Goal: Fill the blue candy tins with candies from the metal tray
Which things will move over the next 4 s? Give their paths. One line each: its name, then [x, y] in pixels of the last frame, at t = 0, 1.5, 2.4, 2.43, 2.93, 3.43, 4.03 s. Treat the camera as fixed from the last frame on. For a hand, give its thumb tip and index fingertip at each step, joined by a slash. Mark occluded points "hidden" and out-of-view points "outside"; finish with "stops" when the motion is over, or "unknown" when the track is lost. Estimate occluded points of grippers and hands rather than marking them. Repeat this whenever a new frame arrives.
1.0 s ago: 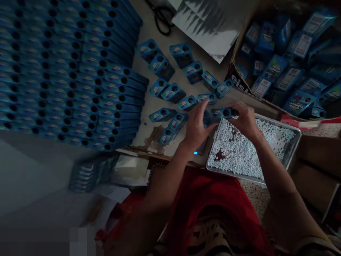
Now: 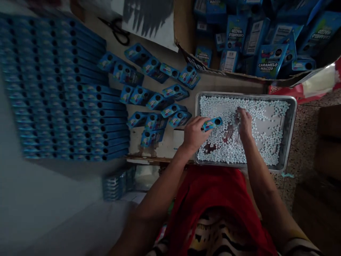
blue candy tin: [189, 75] [189, 75] [189, 75] [189, 75] [189, 75] [189, 75] [200, 97]
blue candy tin: [212, 124] [210, 125] [209, 125] [209, 126] [209, 130] [205, 118] [205, 118]
left hand: [209, 127]/[210, 120] [207, 129]/[210, 121] [210, 128]/[209, 121] [210, 128]/[209, 121] [206, 130]/[206, 124] [198, 96]/[189, 85] [199, 100]/[198, 90]

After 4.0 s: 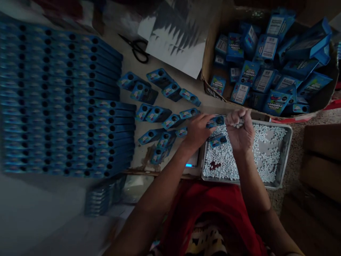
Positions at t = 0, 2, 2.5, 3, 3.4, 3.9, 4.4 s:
blue candy tin: [215, 122] [155, 87] [158, 95] stops
blue candy tin: [218, 141] [182, 78] hidden hidden hidden [193, 86] [193, 86]
blue candy tin: hidden hidden hidden [236, 92] [249, 92] [241, 116] [232, 122]
blue candy tin: hidden hidden hidden [223, 86] [216, 77] [222, 127] [225, 133]
left hand: [214, 125]/[215, 117] [154, 86]/[147, 74] unknown
right hand: [248, 106]/[240, 118] [187, 75]/[184, 74] [237, 87]/[243, 90] [232, 91]/[240, 92] [246, 97]/[253, 92] [246, 111]/[243, 118] [235, 115]/[236, 121]

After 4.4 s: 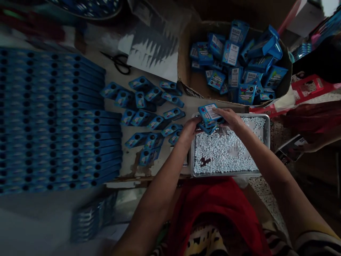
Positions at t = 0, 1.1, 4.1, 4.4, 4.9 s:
blue candy tin: [209, 114] [224, 130] [221, 134] [236, 139] [217, 136]
blue candy tin: [207, 127] [211, 130] [218, 138] [230, 143] [218, 143]
left hand: [203, 115]/[202, 119] [214, 139]/[208, 123] [221, 139]/[220, 136] [233, 144]/[231, 142] [225, 149]/[215, 133]
right hand: [210, 106]/[213, 113] [225, 132]/[227, 134] [236, 138]/[237, 130] [246, 139]/[238, 131] [247, 134]/[239, 134]

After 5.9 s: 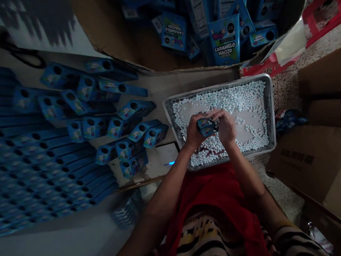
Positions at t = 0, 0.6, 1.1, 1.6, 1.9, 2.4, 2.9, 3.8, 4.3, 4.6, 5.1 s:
blue candy tin: [206, 123] [215, 103] [220, 125] [204, 126] [204, 128] [208, 131] [187, 124] [191, 130] [181, 126] [186, 129] [202, 144]
blue candy tin: [208, 131] [212, 112] [216, 136] [205, 135] [206, 135] [209, 137] [192, 132] [196, 136] [190, 133] [194, 136] [211, 155]
left hand: [215, 133]/[204, 117] [217, 124]/[212, 97] [222, 145]/[216, 121] [214, 141]/[201, 123] [213, 141]/[202, 124] [209, 138]/[207, 124] [199, 133]/[183, 121] [200, 138]/[193, 124] [200, 134]/[183, 121] [203, 139]/[185, 125] [210, 150]/[202, 138]
right hand: [226, 117]/[213, 124] [236, 94]/[237, 86] [238, 108]/[233, 110] [231, 117]/[226, 124] [229, 112]/[222, 119] [218, 121]/[211, 131] [213, 144]/[214, 131] [203, 114]/[201, 118] [217, 121]/[218, 106] [205, 111]/[212, 96] [219, 112]/[219, 118]

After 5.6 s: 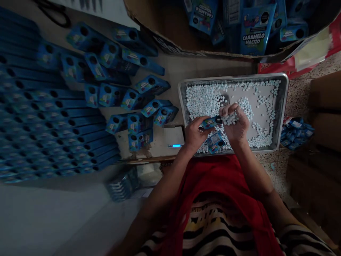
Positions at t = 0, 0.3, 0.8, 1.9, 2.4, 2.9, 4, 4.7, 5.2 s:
blue candy tin: [212, 122] [212, 121] [205, 116] [204, 129] [152, 153] [147, 153] stops
blue candy tin: [216, 142] [216, 142] [216, 142] [216, 142] [216, 142] [213, 142] [206, 132] [214, 130] [215, 127]
left hand: [215, 127]/[210, 119] [216, 124]/[213, 116] [207, 121]/[202, 113] [209, 131]/[203, 124] [156, 153]/[144, 160] [186, 158]/[173, 157] [206, 139]/[199, 133] [214, 134]/[210, 129] [210, 131]/[208, 126]
right hand: [239, 104]/[233, 114] [239, 97]/[231, 112] [244, 109]/[242, 118] [214, 105]/[217, 124] [231, 119]/[233, 130] [222, 144]/[221, 149] [230, 113]/[231, 119] [227, 121]/[222, 129] [226, 123]/[218, 127]

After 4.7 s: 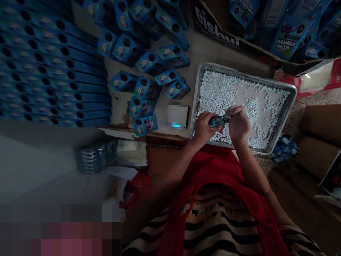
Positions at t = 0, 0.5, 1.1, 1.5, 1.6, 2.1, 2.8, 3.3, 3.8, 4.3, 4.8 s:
blue candy tin: [145, 125] [145, 125] [145, 125] [145, 125] [145, 125] [145, 125] [145, 125] [145, 125] [145, 125] [145, 125] [144, 114]
blue candy tin: [218, 122] [220, 119] [205, 113] [210, 115] [210, 116] [211, 115] [200, 111] [130, 126] [109, 110] [92, 97] [92, 97]
left hand: [219, 124]/[217, 118] [216, 120]/[216, 115] [207, 117]/[201, 110] [211, 119]/[209, 113] [212, 120]/[210, 113] [208, 119]/[208, 111] [209, 117]/[206, 109] [145, 130]/[133, 127] unknown
right hand: [243, 109]/[234, 118] [240, 112]/[229, 116] [222, 105]/[221, 103] [220, 116]/[214, 116] [218, 117]/[212, 117] [231, 115]/[231, 112] [213, 113]/[208, 114] [230, 110]/[233, 108] [206, 120]/[206, 119] [198, 116]/[198, 114] [215, 131]/[214, 129]

